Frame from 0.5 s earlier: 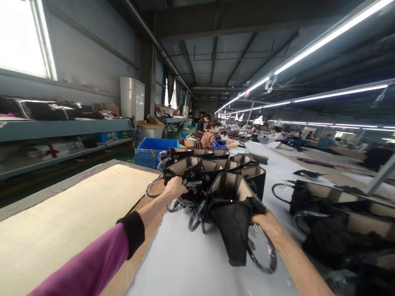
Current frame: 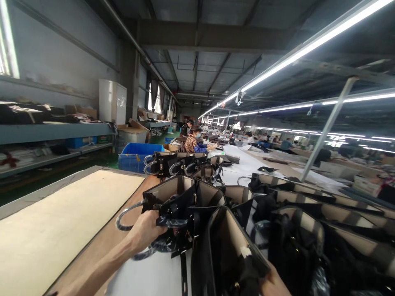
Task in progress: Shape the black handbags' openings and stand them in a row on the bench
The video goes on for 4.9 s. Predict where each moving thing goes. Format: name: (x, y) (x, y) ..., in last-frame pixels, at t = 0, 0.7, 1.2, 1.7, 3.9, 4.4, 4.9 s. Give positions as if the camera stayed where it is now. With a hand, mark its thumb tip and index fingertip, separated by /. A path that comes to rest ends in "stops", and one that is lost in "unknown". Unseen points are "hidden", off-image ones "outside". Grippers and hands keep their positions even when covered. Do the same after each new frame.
black handbag with loose black lining: (230, 259) (215, 274) outside hidden outside outside outside
black handbag with gold clasp and wrapped handles: (170, 207) (138, 215) stops
black handbag with tan striped interior: (202, 210) (194, 218) stops
left hand: (163, 228)/(163, 229) (160, 270)/(151, 242) outside/(188, 281) unknown
right hand: (246, 265)/(240, 239) (253, 291)/(252, 261) outside outside outside outside outside

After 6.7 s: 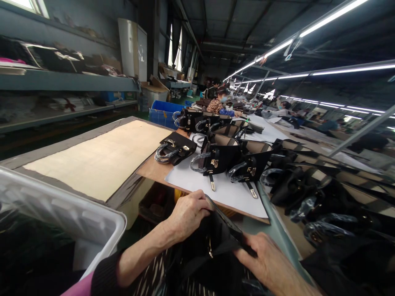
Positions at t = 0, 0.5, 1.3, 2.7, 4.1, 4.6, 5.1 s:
black handbag with loose black lining: (209, 245) (181, 265) (179, 268) (181, 260) (176, 259) (176, 259) (203, 273)
left hand: (208, 212)/(212, 217) (181, 231)/(182, 232) (181, 239)/(181, 243) (179, 230)/(180, 233) (171, 224)/(173, 226) (176, 225)/(179, 211) outside/(170, 243)
right hand: (233, 245)/(236, 257) (214, 258)/(211, 269) (207, 250)/(198, 243) (206, 236)/(205, 244) (195, 230)/(194, 238) (189, 226)/(185, 231) (215, 231)/(220, 238)

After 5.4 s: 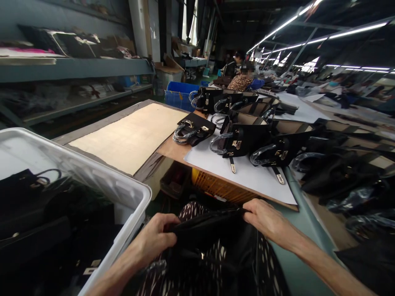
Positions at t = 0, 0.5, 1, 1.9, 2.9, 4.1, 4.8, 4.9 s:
black handbag with loose black lining: (211, 245) (203, 243) (204, 241) (198, 240) (192, 238) (195, 235) (192, 238) (193, 238)
left hand: (176, 242)/(184, 240) (176, 225)/(182, 222) (179, 217)/(181, 220) (170, 223)/(183, 218) (177, 219)/(186, 217) (182, 216)/(186, 217) (199, 209)/(199, 209) (199, 209)/(200, 210)
right hand: (247, 217)/(255, 222) (238, 220)/(244, 220) (238, 218)/(244, 218) (226, 213)/(232, 217) (210, 207)/(213, 212) (205, 202)/(212, 209) (212, 211)/(212, 197) (215, 212)/(212, 196)

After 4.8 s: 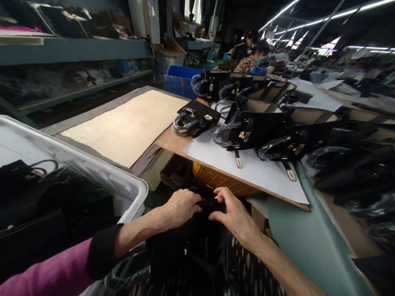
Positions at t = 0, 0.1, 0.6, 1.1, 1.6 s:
right hand: (214, 212)/(214, 196) (217, 213)/(215, 194) (217, 204)/(212, 208) (209, 207)/(206, 208) (208, 209)/(204, 215)

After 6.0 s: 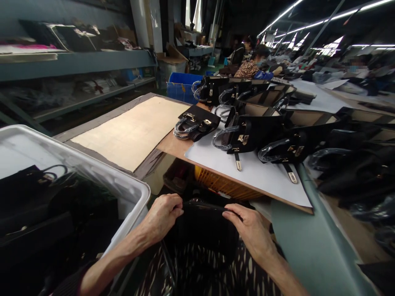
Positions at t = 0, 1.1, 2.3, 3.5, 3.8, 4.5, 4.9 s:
black handbag with loose black lining: (202, 232) (201, 232) (192, 234) (181, 237) stops
left hand: (179, 211)/(179, 216) (183, 210)/(180, 216) (180, 209)/(180, 212) (173, 211)/(182, 208) (176, 210)/(176, 214) (173, 204)/(171, 212) (172, 204)/(171, 211)
right hand: (226, 211)/(222, 209) (215, 208)/(216, 211) (192, 204)/(194, 210) (193, 203)/(196, 209) (192, 204)/(196, 209) (188, 204)/(188, 209) (186, 203)/(187, 209)

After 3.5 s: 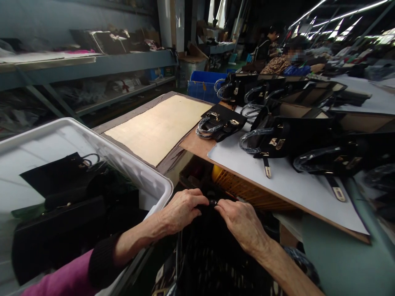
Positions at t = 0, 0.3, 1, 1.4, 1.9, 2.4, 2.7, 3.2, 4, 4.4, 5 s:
black handbag with loose black lining: (207, 240) (207, 240) (209, 241) (208, 242) (208, 240) (239, 253) (215, 252) (214, 247) (218, 246) (216, 244) (214, 245)
left hand: (199, 212)/(208, 210) (202, 212)/(202, 215) (199, 205)/(197, 212) (198, 204)/(197, 212) (203, 198)/(202, 193) (202, 266)/(202, 222) (185, 239)/(189, 237) (193, 220)/(197, 216) (200, 214)/(209, 201) (209, 209)/(214, 213) (211, 206)/(214, 209)
right hand: (219, 207)/(221, 214) (218, 208)/(221, 213) (213, 207)/(213, 212) (211, 206)/(212, 212) (210, 204)/(212, 212) (236, 205)/(240, 215) (243, 213)/(247, 224) (241, 211)/(243, 223) (233, 213)/(237, 223) (233, 214)/(235, 221) (229, 215)/(229, 213)

